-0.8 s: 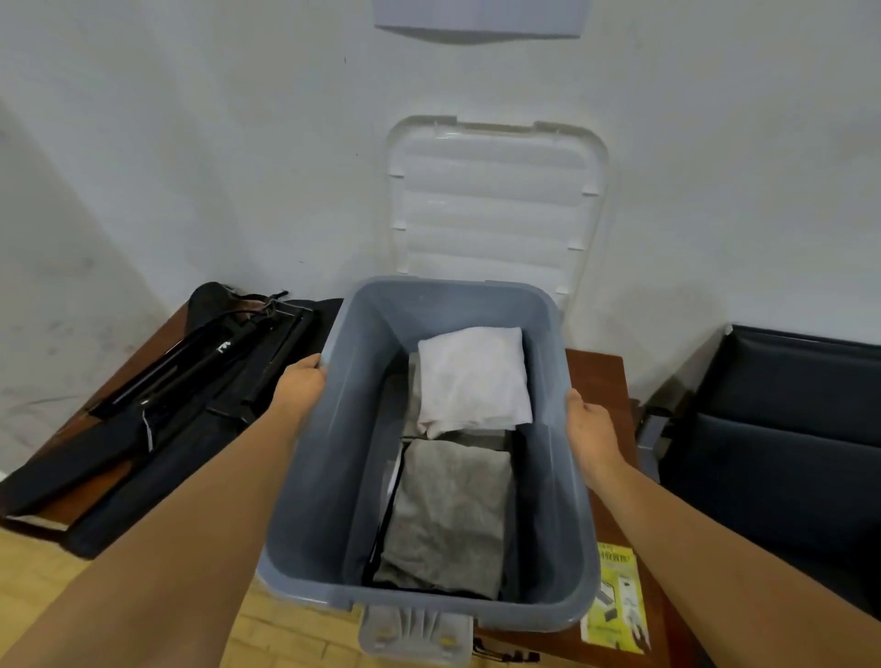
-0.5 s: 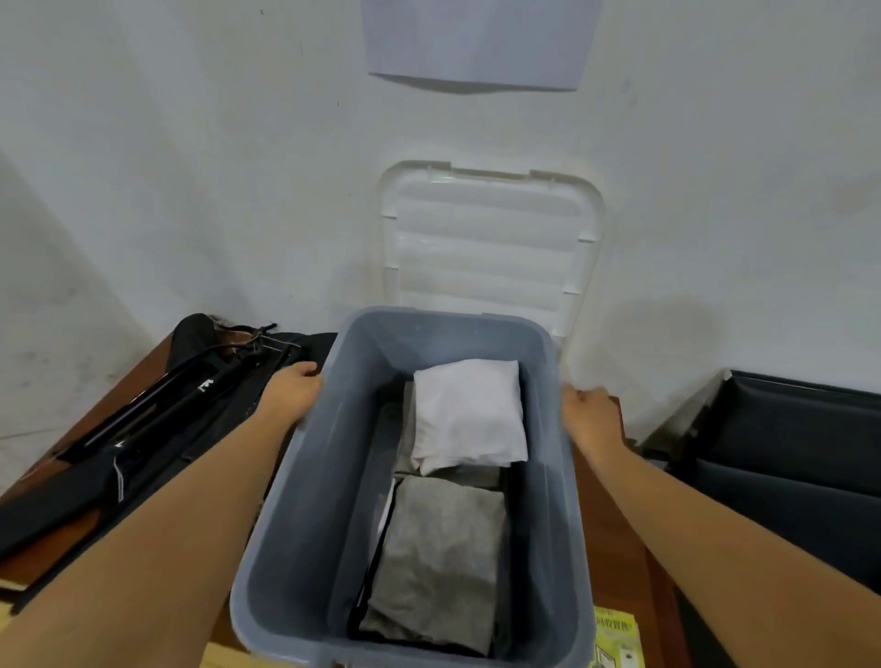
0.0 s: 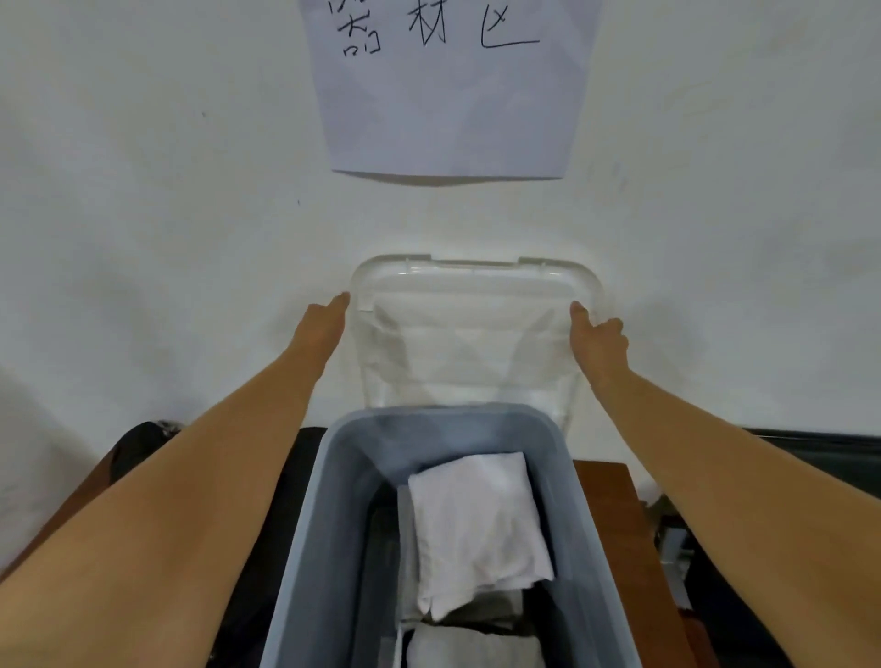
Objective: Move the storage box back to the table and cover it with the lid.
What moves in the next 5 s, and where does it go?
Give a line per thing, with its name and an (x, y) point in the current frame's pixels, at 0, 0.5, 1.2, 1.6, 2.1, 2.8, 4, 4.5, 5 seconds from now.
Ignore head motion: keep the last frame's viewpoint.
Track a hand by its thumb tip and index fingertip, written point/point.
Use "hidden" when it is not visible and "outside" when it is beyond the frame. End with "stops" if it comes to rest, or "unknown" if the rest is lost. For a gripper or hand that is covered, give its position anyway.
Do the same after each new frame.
white plastic lid: (468, 351) (470, 338) (453, 348) (450, 401) (443, 521) (453, 582) (460, 565) (465, 563) (455, 598)
left hand: (346, 288)/(328, 308) (351, 265)/(348, 289) (297, 286)/(299, 293) (234, 450)/(219, 429) outside outside outside outside (438, 565)/(415, 523)
right hand: (577, 301)/(608, 326) (596, 286)/(601, 307) (633, 289)/(604, 296) (671, 395)/(684, 403) outside outside outside outside (528, 499)/(542, 482)

